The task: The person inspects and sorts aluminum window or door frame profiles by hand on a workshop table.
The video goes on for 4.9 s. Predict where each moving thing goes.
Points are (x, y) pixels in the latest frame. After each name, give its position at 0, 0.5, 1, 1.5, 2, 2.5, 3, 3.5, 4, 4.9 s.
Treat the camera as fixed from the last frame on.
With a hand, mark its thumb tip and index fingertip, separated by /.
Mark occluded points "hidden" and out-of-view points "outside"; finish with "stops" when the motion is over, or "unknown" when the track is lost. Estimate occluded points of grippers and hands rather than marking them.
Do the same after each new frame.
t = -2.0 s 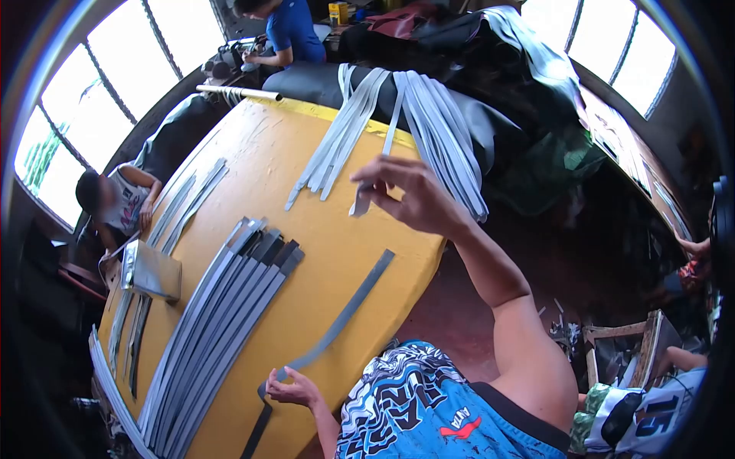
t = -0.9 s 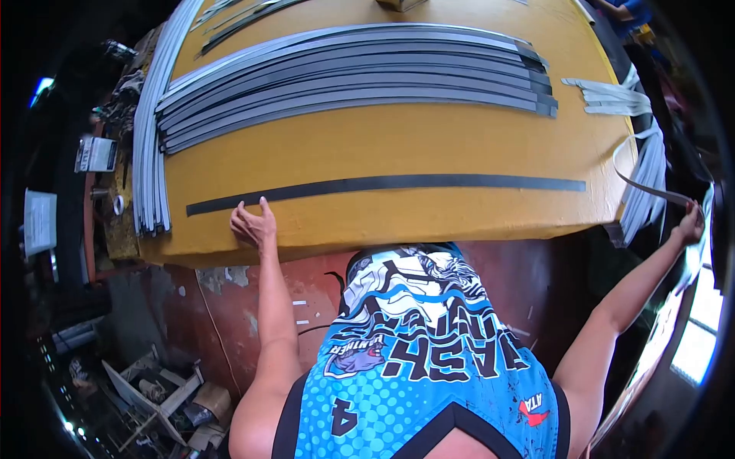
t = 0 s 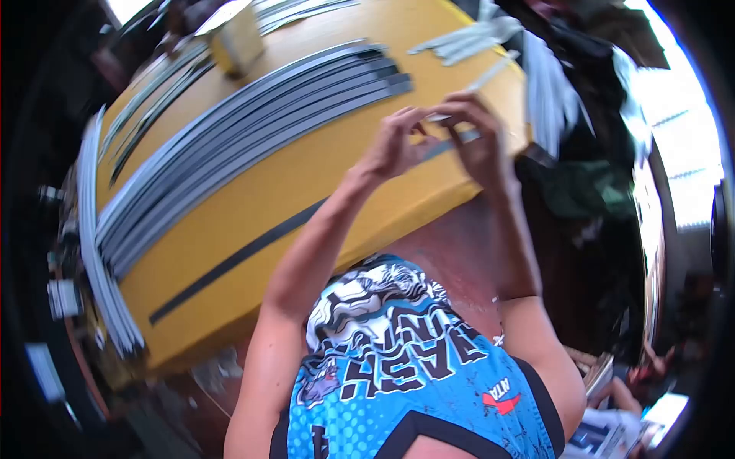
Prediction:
long light grey strip with tapered tip: (491, 72) (452, 113) (296, 231) (346, 236) (326, 239) (292, 258) (260, 268) (241, 276) (207, 291) (179, 300)
left hand: (434, 141)/(437, 113) (388, 174)/(382, 164) (157, 351)/(151, 343) (203, 320)/(202, 317) (209, 314)/(202, 310) (202, 316)/(201, 313) (194, 313)/(194, 309) (201, 367)/(185, 352) (163, 320)/(154, 309) (152, 320)/(152, 315)
right hand: (446, 126)/(435, 111) (442, 138)/(394, 135) (519, 98)/(510, 93) (512, 143)/(509, 143) (491, 146)/(502, 151) (228, 252)/(234, 256) (191, 306)/(200, 300) (199, 280)/(203, 274) (184, 314)/(182, 305) (166, 324)/(162, 318)

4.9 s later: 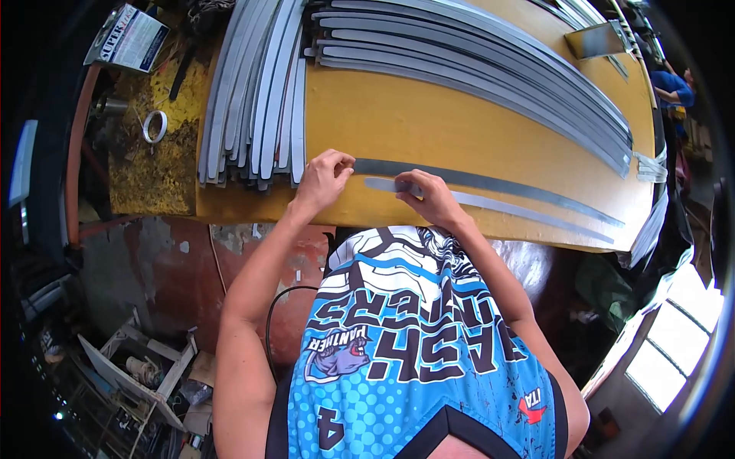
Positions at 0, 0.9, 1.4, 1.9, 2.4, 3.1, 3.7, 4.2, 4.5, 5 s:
left hand: (349, 167)/(350, 161) (355, 174)/(363, 143) (352, 171)/(358, 141) (350, 169)/(358, 141) (350, 168)/(357, 140) (350, 170)/(354, 138) (347, 166)/(350, 136) (348, 166)/(352, 136) (349, 165)/(352, 136) (352, 168)/(357, 150)
right hand: (399, 195)/(396, 183) (396, 184)/(394, 172) (396, 180)/(394, 169) (386, 189)/(388, 174) (400, 183)/(404, 167) (393, 177)/(394, 167) (393, 176)/(395, 164) unknown

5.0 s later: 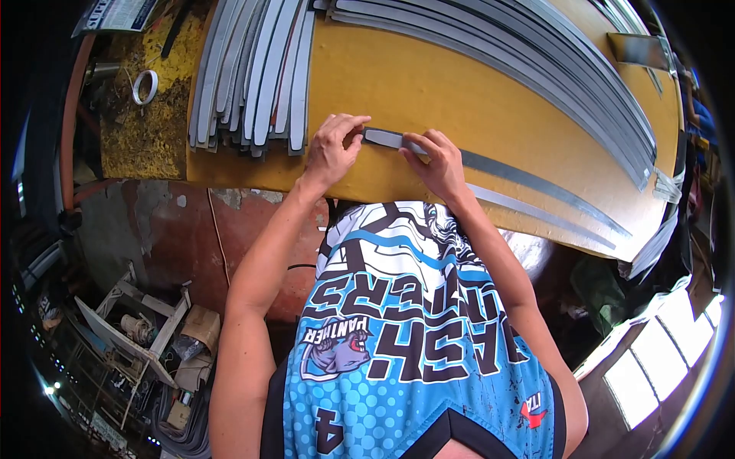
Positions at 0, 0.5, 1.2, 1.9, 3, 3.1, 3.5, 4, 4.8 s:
long dark grey strip: (525, 179) (526, 179) (526, 179) (526, 180) (525, 174) (525, 171) (525, 172) (518, 171) (509, 168)
left hand: (358, 137)/(365, 118) (358, 137)/(366, 122) (360, 138)/(368, 131) (358, 136)/(364, 107) (371, 136)/(369, 129) (373, 136)/(369, 129) (374, 135)/(372, 130) (372, 134)/(371, 128) (380, 145)/(379, 132)
right hand: (404, 151)/(407, 139) (405, 150)/(407, 137) (406, 150)/(406, 137) (406, 149)/(407, 138) (405, 149)/(405, 139) (405, 149)/(406, 139) (405, 152)/(408, 138) (434, 156)/(439, 136) (455, 166)/(460, 156)

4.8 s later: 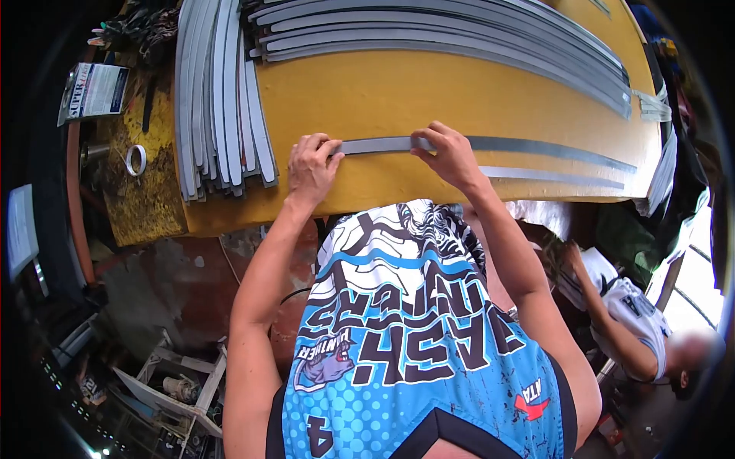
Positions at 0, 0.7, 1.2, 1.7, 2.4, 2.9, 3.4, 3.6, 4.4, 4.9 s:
long light grey strip with tapered tip: (488, 171) (484, 171) (483, 171) (482, 170) (483, 170) (508, 164) (511, 154) stops
left hand: (340, 155)/(336, 144) (335, 156)/(335, 145) (335, 157)/(334, 145) (335, 157)/(334, 144) (377, 154)/(377, 139) (390, 150)/(391, 138) (390, 150)/(391, 140) (390, 150)/(391, 140) (390, 150)/(391, 140) (394, 154)/(397, 145)
right hand: (414, 152)/(415, 141) (410, 150)/(412, 143) (410, 150)/(410, 142) (410, 151)/(410, 142) (408, 148)/(409, 144) (450, 150)/(453, 138) (465, 152)/(469, 143) stops

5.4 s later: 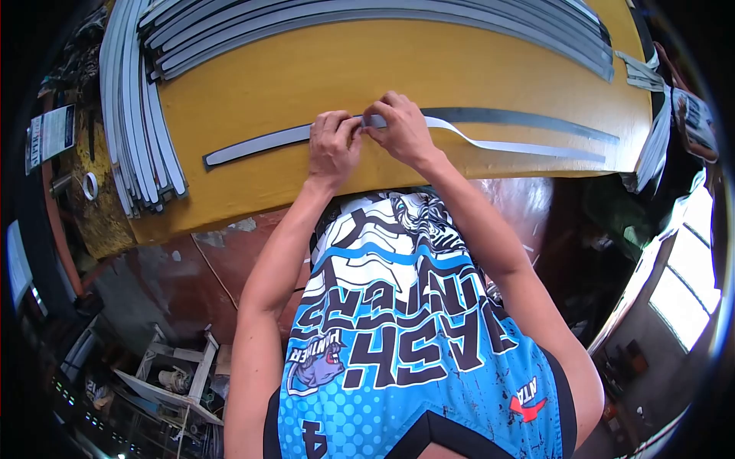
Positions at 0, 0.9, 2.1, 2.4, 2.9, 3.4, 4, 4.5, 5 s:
long light grey strip with tapered tip: (427, 122) (437, 116) (437, 115) (437, 116) (434, 115) (461, 118) stops
left hand: (357, 131)/(356, 120) (367, 130)/(360, 118) (366, 128)/(360, 118) (366, 128)/(359, 118) (400, 128)/(406, 117) (435, 122)/(440, 109) (444, 122)/(443, 111) stops
right hand: (369, 130)/(370, 118) (451, 124)/(452, 114) (450, 122)/(451, 112) (449, 123)/(452, 114) (445, 122)/(448, 116) (473, 122)/(472, 109) (505, 126)/(507, 117) stops

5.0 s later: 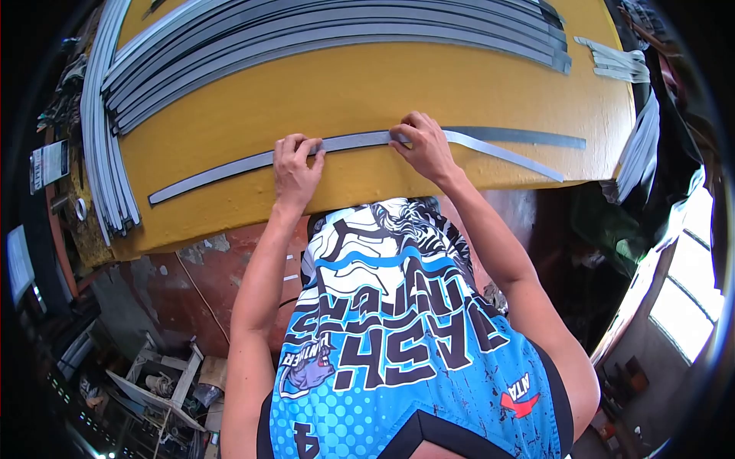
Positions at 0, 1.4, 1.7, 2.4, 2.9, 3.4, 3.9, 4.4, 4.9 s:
long light grey strip with tapered tip: (341, 142) (391, 135) (397, 134) (398, 134) (398, 134) (406, 134) (413, 134) stops
left hand: (321, 152)/(317, 143) (387, 142)/(385, 130) (390, 143)/(387, 131) unknown
right hand: (394, 144)/(395, 133) (462, 142)/(461, 130) (468, 141)/(468, 132) unknown

